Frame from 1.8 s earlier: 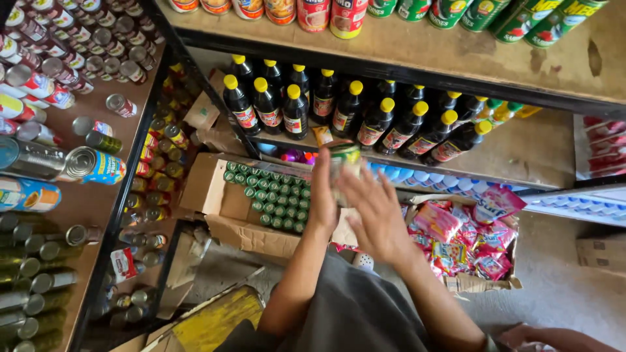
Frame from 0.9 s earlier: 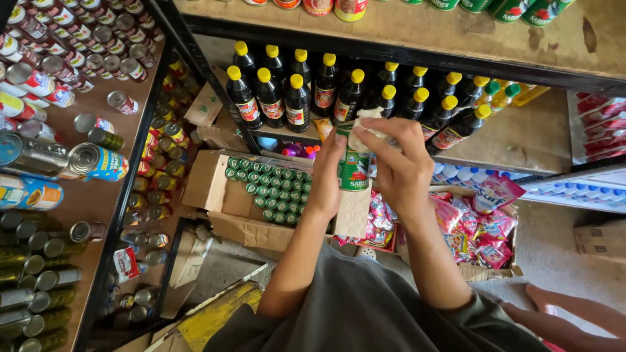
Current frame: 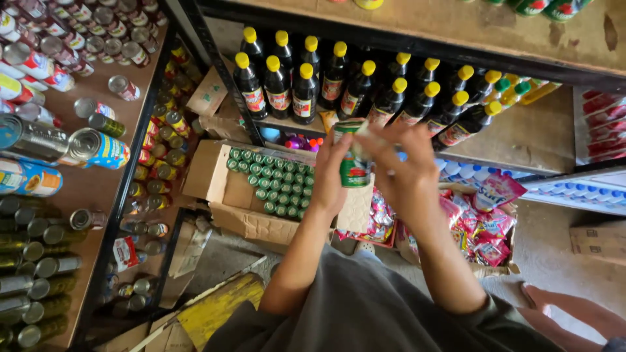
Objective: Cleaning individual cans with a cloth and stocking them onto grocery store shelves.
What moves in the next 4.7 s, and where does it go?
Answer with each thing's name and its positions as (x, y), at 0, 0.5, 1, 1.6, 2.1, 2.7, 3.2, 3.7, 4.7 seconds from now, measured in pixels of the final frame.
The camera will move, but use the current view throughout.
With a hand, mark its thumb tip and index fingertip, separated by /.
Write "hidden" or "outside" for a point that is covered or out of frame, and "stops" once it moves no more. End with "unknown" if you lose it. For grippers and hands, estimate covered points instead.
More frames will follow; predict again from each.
green sardine can: (353, 154) (344, 149) (343, 141) (362, 162) (356, 154) (348, 140) (355, 147) (367, 155) (360, 140)
small white cloth: (362, 140) (344, 160) (344, 169) (367, 131) (363, 142) (349, 166) (355, 136) (367, 113) (364, 150)
left hand: (349, 139)/(355, 123) (332, 132)/(348, 125) (330, 125)/(349, 117) (365, 137)/(370, 119) (342, 132)/(358, 128) (337, 123)/(351, 107) (334, 128)/(348, 121) (351, 135)/(362, 127) (354, 122)/(369, 116)
right hand: (374, 145)/(356, 140) (357, 174)/(344, 178) (362, 180)/(343, 183) (380, 137)/(366, 124) (376, 147)/(362, 142) (364, 174)/(345, 175) (373, 134)/(362, 137) (377, 115)/(373, 119) (372, 156)/(363, 161)

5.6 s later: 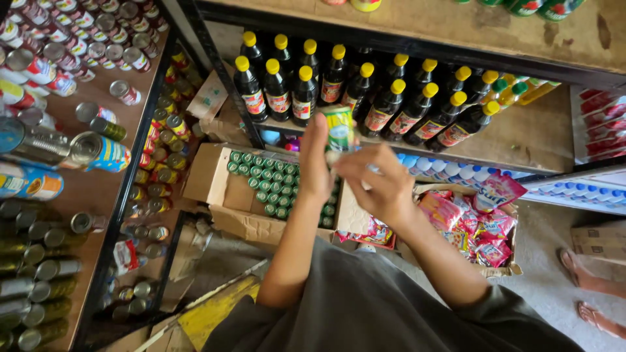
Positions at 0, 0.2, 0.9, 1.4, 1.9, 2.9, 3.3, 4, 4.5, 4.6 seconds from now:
green sardine can: (338, 135) (352, 149) (337, 134) (346, 140) (360, 149) (351, 135) (347, 136) (362, 147) (345, 138) (344, 136)
small white cloth: (335, 159) (351, 123) (332, 159) (344, 144) (367, 108) (345, 154) (342, 157) (366, 112) (345, 149) (341, 158)
left hand: (319, 118)/(343, 118) (342, 126)/(359, 112) (318, 119)/(337, 116) (329, 120)/(327, 111) (356, 129)/(368, 122) (346, 115)/(343, 103) (327, 119)/(347, 113) (361, 121)/(365, 106) (326, 116)/(347, 109) (322, 120)/(345, 116)
right hand: (343, 167)/(334, 172) (364, 125)/(360, 132) (338, 167)/(331, 169) (356, 148)/(353, 150) (372, 117)/(375, 115) (353, 167)/(349, 171) (349, 167)/(348, 178) (375, 121)/(370, 124) (354, 157)/(351, 161) (350, 165)/(343, 169)

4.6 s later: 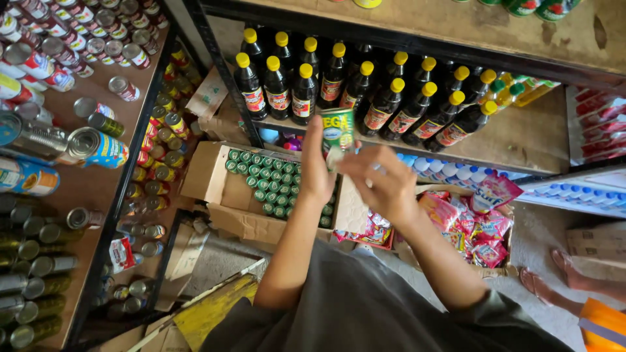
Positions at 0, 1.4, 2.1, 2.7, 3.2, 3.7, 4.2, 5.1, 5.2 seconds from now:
green sardine can: (338, 136) (367, 154) (341, 147) (350, 153) (335, 140) (338, 142) (349, 143) (361, 148) (357, 145)
small white cloth: (335, 158) (366, 113) (340, 157) (344, 129) (334, 163) (338, 159) (349, 132) (368, 118) (359, 135)
left hand: (315, 120)/(339, 115) (357, 124)/(359, 109) (321, 129)/(341, 125) (321, 133)/(351, 124) (315, 123)/(339, 122) (328, 121)/(335, 112) (336, 118)/(343, 109) (361, 119)/(351, 108) (345, 127)/(352, 113)
right hand: (344, 165)/(337, 169) (371, 121)/(371, 121) (353, 165)/(357, 176) (357, 142)/(348, 142) (341, 173)/(336, 175) (342, 171)/(340, 171) (357, 142)/(357, 144) (371, 127)/(370, 127) (367, 146)/(361, 149)

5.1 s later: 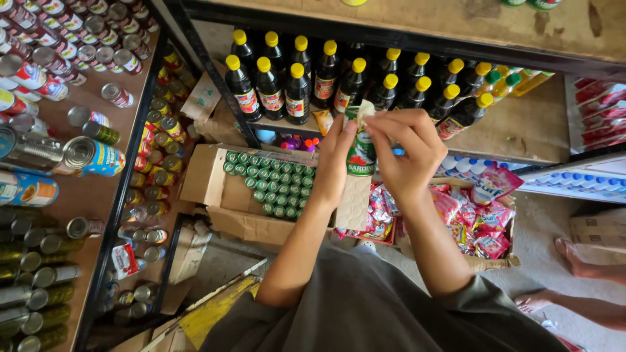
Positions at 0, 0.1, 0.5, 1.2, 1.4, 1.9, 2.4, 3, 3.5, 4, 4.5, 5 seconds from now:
green sardine can: (360, 143) (356, 140) (355, 145) (442, 144) (500, 170) (521, 169) (529, 175) (522, 177) (514, 170) (521, 167) (538, 166) (522, 153)
small white cloth: (366, 112) (357, 130) (361, 121) (485, 145) (538, 154) (562, 182) (550, 170) (550, 168) (552, 172) (558, 175) (561, 156) (561, 144)
left hand: (358, 114)/(350, 102) (343, 122)/(350, 107) (347, 127)/(360, 109) (478, 181)/(455, 121) (524, 190)/(518, 144) (536, 165)/(544, 143) (546, 169)/(543, 156) (541, 178)/(537, 156) (527, 177)/(542, 149) (529, 166)/(547, 146) (560, 177)/(564, 131) (578, 145)/(573, 131)
right hand: (369, 122)/(368, 122) (365, 142)/(359, 145) (368, 136)/(366, 134) (490, 160)/(492, 153) (548, 161)/(545, 159) (563, 186)/(560, 187) (562, 166)/(564, 158) (556, 167)/(559, 160) (548, 178)/(557, 157) (547, 176)/(558, 166) (567, 159)/(568, 154) (544, 148)/(487, 127)

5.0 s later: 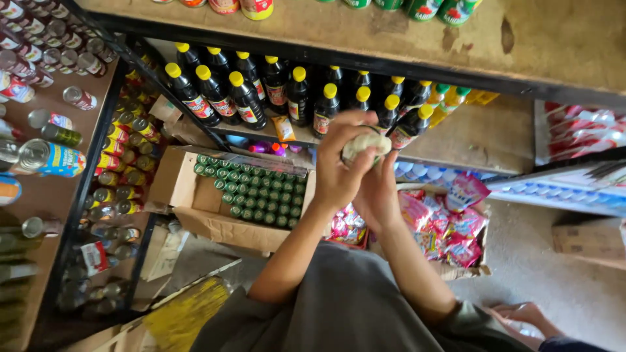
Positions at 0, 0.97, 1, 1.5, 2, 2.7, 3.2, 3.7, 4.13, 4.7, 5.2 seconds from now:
green sardine can: (364, 154) (377, 147) (374, 150) (381, 157) (376, 163) (377, 169) (370, 169) (370, 172) (363, 167) (367, 166) (354, 174)
small white cloth: (366, 146) (356, 160) (357, 161) (372, 174) (370, 156) (370, 173) (359, 160) (371, 167) (355, 156) (358, 171) (354, 158)
left hand: (375, 147)/(376, 134) (350, 164)/(359, 149) (353, 162)/(362, 150) (364, 171)/(373, 165) (360, 154)/(365, 153) (372, 176)/(372, 171) (356, 164)/(357, 155) (368, 169)/(371, 161) (355, 166)/(357, 157) (354, 173)/(357, 166) (351, 162)/(353, 152)
right hand: (397, 151)/(356, 132) (403, 141)/(381, 117) (399, 140)/(379, 117) (382, 162)/(400, 122) (354, 173)/(400, 115) (341, 177)/(393, 123) (343, 182)/(358, 142) (339, 176)/(357, 145) (339, 175)/(357, 145) (342, 174)/(358, 141) (327, 181)/(343, 150)

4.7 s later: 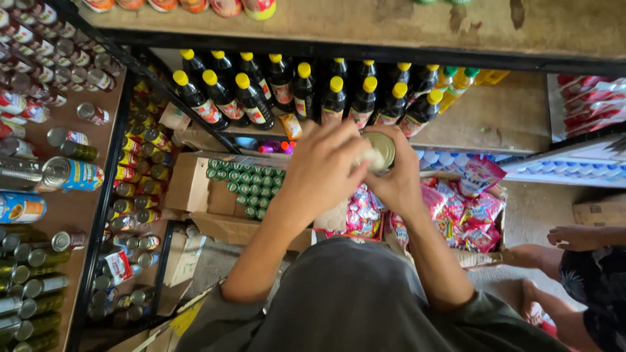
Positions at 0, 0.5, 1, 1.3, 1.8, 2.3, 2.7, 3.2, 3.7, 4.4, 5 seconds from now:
green sardine can: (378, 153) (364, 162) (370, 142) (334, 97) outside outside hidden hidden hidden hidden hidden
small white cloth: (370, 157) (365, 145) (346, 135) (306, 78) (200, 41) (175, 50) (218, 94) (223, 162) (233, 213) (230, 213) (185, 193)
green sardine can: hidden hidden hidden hidden hidden hidden hidden hidden (227, 190) (230, 183) (210, 145)
left hand: (365, 160)/(368, 152) (361, 150)/(363, 139) (348, 138)/(349, 126) (308, 81)/(306, 69) (192, 47)/(198, 32) (169, 54)/(176, 43) (213, 102)/(213, 90) (223, 165)/(214, 161) (232, 216)/(229, 215) (231, 214)/(227, 214) (188, 198)/(178, 196)
right hand: (352, 163)/(367, 128) (337, 171)/(352, 138) (348, 162)/(373, 121) (335, 97)/(331, 67) outside outside outside (250, 154)/(241, 152) (247, 187)/(240, 182) (238, 188)/(230, 180) (231, 131)/(221, 133)

